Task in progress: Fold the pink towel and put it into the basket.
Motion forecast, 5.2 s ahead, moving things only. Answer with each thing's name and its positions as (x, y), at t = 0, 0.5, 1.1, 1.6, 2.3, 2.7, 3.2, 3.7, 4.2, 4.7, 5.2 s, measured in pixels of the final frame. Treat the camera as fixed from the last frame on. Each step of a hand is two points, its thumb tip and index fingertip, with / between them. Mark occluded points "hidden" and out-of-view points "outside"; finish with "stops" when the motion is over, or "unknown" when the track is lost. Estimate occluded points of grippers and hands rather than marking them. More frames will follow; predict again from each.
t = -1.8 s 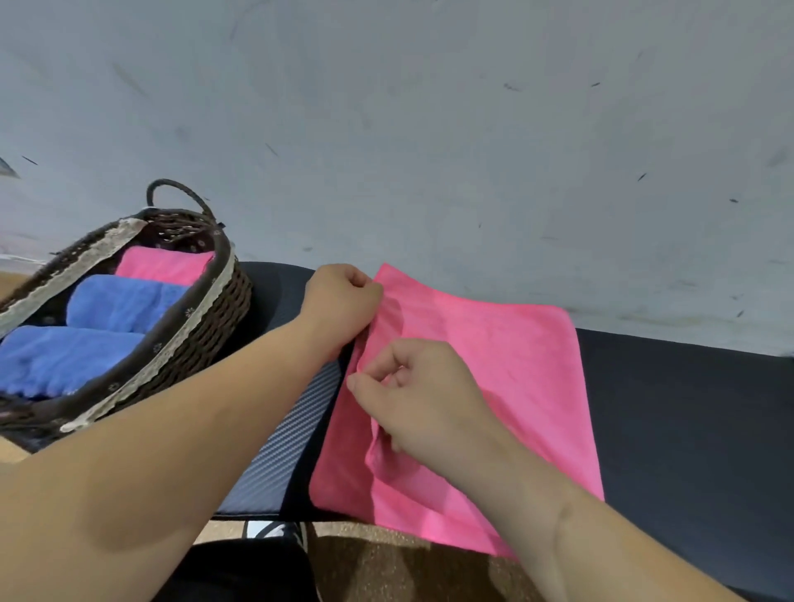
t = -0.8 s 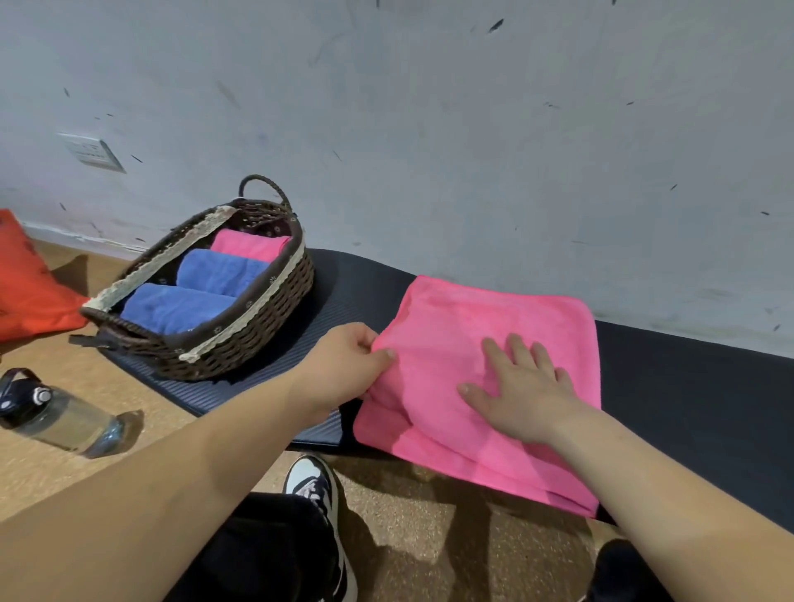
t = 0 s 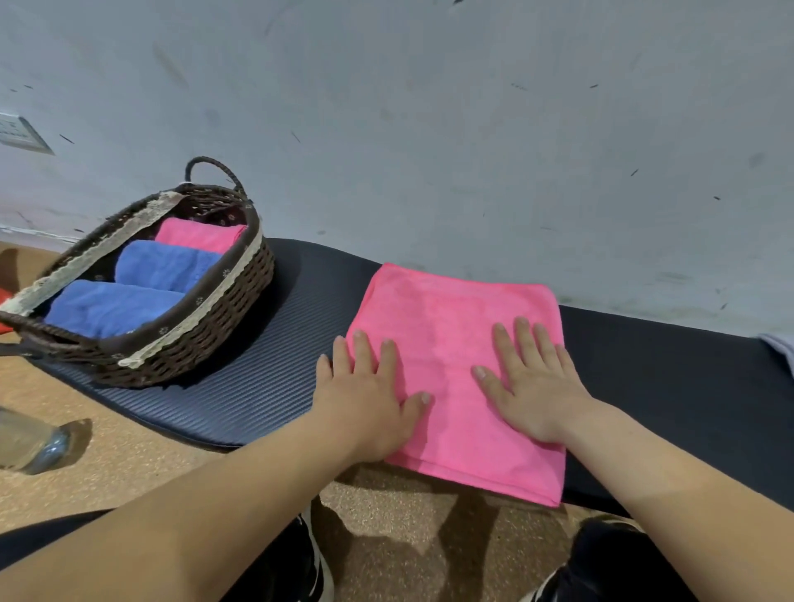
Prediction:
pink towel: (455, 376) (485, 360) (541, 378) (538, 386) (530, 429) (522, 388) (513, 386) (505, 380) (514, 385) (586, 427) (564, 403)
left hand: (423, 389)/(387, 335) (500, 408)/(472, 342) (493, 436)/(506, 390) (453, 457)/(441, 448) (389, 413)/(412, 415) (421, 311)/(427, 314) (443, 334)/(443, 305) (450, 319)/(432, 317) (483, 300)/(466, 300) (628, 361)/(608, 355) (542, 386)/(551, 357)
right hand: (478, 368)/(499, 323) (522, 360)/(537, 322) (574, 446)/(596, 434) (567, 490)/(564, 406) (664, 505)/(659, 511) (635, 367)/(643, 377) (619, 362)/(624, 366) (545, 393)/(552, 340) (570, 364)/(572, 332) (637, 351)/(622, 393) (586, 386)/(611, 397)

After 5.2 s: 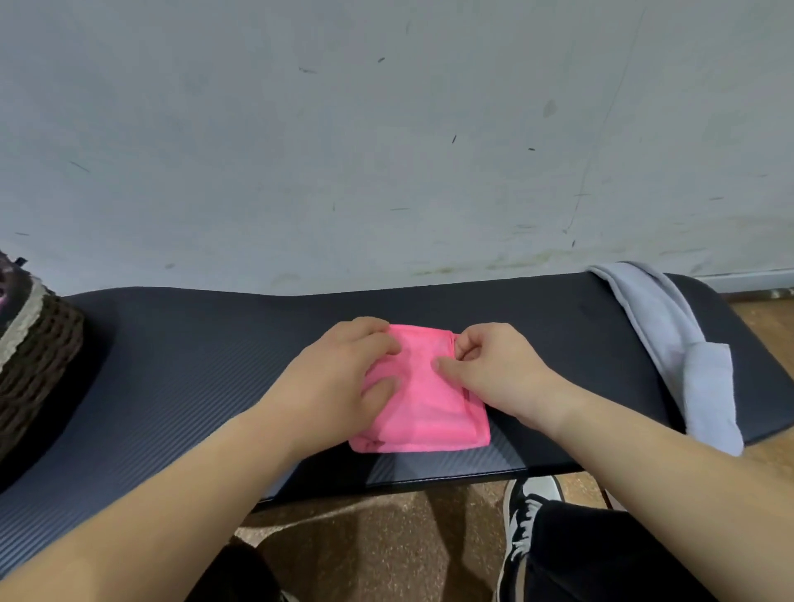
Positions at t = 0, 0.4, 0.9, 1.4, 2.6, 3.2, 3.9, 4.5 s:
pink towel: (419, 391) (433, 388) (416, 389) (409, 384) (414, 383) (395, 381) (82, 372) outside
left hand: (391, 381)/(398, 348) (422, 406)/(422, 341) (390, 361)/(371, 330) (374, 351)/(361, 332) (425, 404)/(423, 354) (385, 408)/(371, 375) outside outside
right hand: (439, 366)/(462, 370) (456, 358)/(472, 352) (435, 403)/(436, 328) (434, 429)/(432, 330) (431, 350)/(426, 348) (418, 402)/(387, 349) (112, 372)/(147, 366) outside

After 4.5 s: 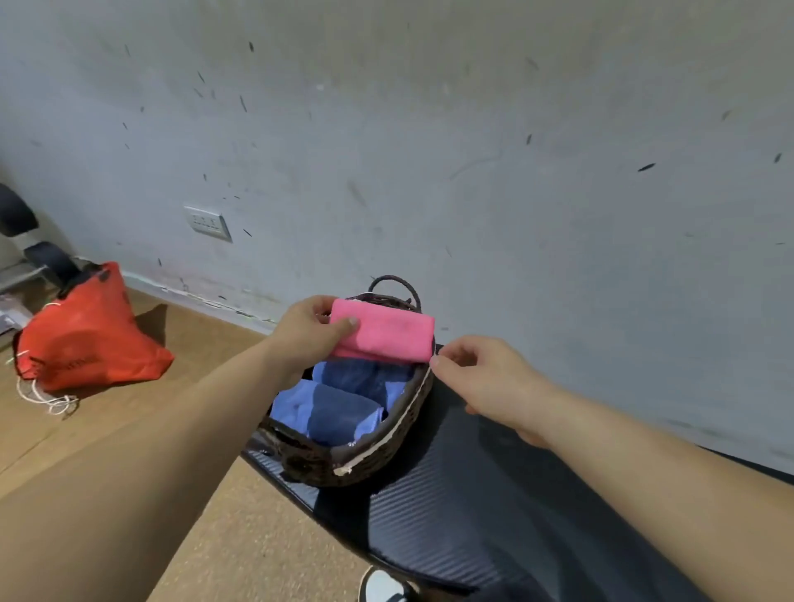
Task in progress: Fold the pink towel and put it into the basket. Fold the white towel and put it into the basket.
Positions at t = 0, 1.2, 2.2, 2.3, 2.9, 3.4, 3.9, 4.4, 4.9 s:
pink towel: (382, 331) (365, 337) stops
white towel: outside outside outside outside outside outside outside outside (681, 553)
left hand: (356, 323)/(345, 311) (625, 449)/(637, 439) outside outside outside (690, 431)/(705, 445) (656, 436)/(636, 454) (541, 410)/(527, 420) (510, 394)/(501, 371)
right hand: (435, 357)/(434, 364) (702, 448)/(693, 464) outside outside outside outside outside (791, 473)/outside (721, 448)/(725, 430)

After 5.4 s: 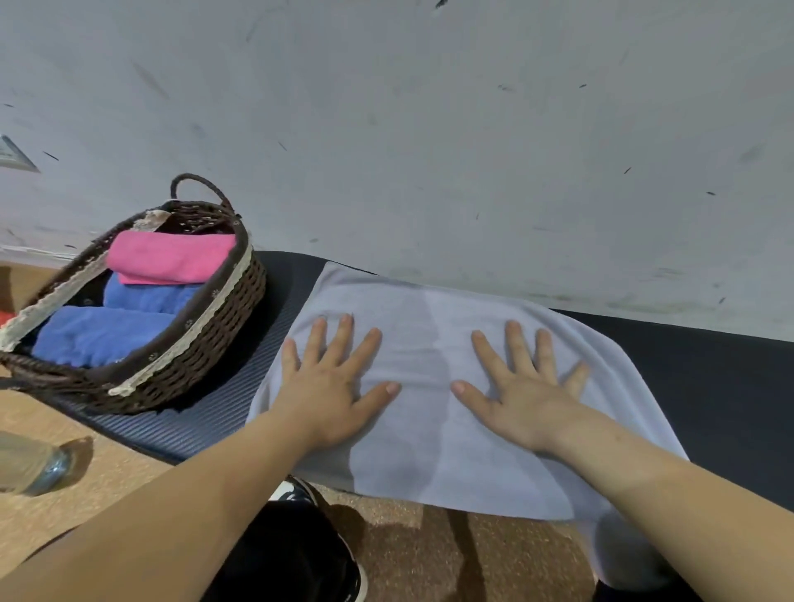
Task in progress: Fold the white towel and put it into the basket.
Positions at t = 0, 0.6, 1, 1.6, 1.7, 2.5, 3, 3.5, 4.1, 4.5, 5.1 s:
white towel: (447, 403) (479, 406) (501, 414) (584, 436) (590, 428) (562, 389) (567, 377) (681, 468) (550, 420) (525, 399) (491, 390)
left hand: (393, 382)/(376, 326) (492, 383)/(482, 335) (620, 383)/(655, 369) (642, 330)/(678, 331) (662, 320)/(705, 321) (771, 426)/(749, 362) (788, 385)/(742, 357) outside (527, 277)/(526, 291) (431, 294)/(420, 304) (395, 268)/(393, 281)
right hand: (458, 382)/(477, 334) (649, 386)/(676, 402) (664, 430)/(689, 438) (765, 403)/(774, 390) (786, 407)/outside outside outside outside (587, 397)/(601, 414) (443, 373)/(453, 385) (403, 335)/(402, 344)

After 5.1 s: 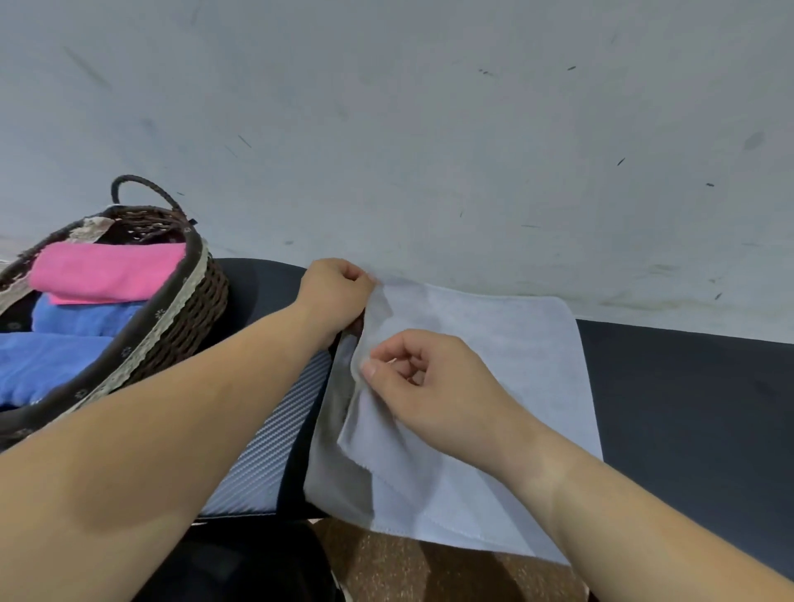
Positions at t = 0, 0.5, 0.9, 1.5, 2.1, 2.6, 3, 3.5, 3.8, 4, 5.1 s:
white towel: (478, 416) (459, 423) (451, 425) (474, 440) (465, 445) (456, 447) (469, 444) (481, 439) (528, 446) (536, 439) (527, 409)
left hand: (370, 276)/(369, 290) (372, 411)/(341, 408) (341, 434)/(318, 440) (361, 416)/(333, 421) (351, 415)/(331, 413) (347, 418)/(323, 408) (339, 429)/(331, 418) (344, 351)/(350, 331) (509, 543)/(497, 484) (523, 554)/(507, 459) (431, 469)/(421, 473)
right hand: (373, 361)/(372, 372) (471, 423)/(494, 370) (449, 435)/(473, 360) (480, 455)/(534, 394) (435, 294)/(443, 294) (426, 281)/(433, 282) (480, 372)/(484, 333) (544, 429)/(596, 377) (583, 494)/(590, 431) (554, 558)/(557, 449) (616, 511)/(615, 504)

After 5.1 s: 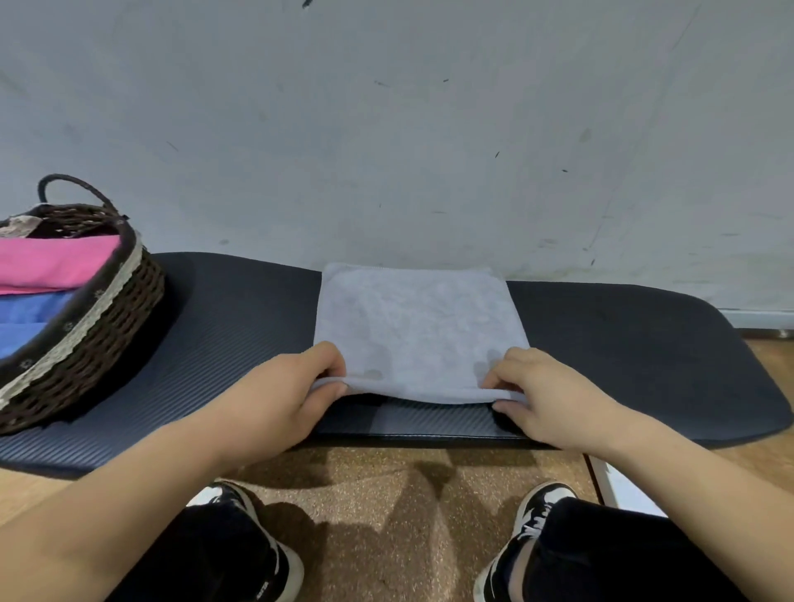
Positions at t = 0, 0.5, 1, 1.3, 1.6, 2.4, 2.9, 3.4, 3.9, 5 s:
white towel: (419, 335) (424, 386) (417, 356) (413, 357) (401, 360) (398, 350) (458, 367) (454, 350) (434, 353) (441, 352)
left hand: (345, 384)/(337, 388) (339, 395)/(338, 408) (335, 302)/(334, 307) (333, 309)/(328, 309) (342, 333)/(331, 310) (338, 285)/(328, 288) (469, 298)/(463, 295) (438, 349)/(432, 325) (415, 397)/(423, 356) (432, 348)/(411, 329)
right hand: (493, 407)/(491, 400) (540, 407)/(536, 416) (502, 298)/(494, 301) (491, 304)/(488, 304) (441, 329)/(447, 291) (432, 332)/(443, 304) (479, 315)/(481, 341) (471, 314)/(491, 326) (444, 356)/(447, 310) (453, 389)/(460, 318)

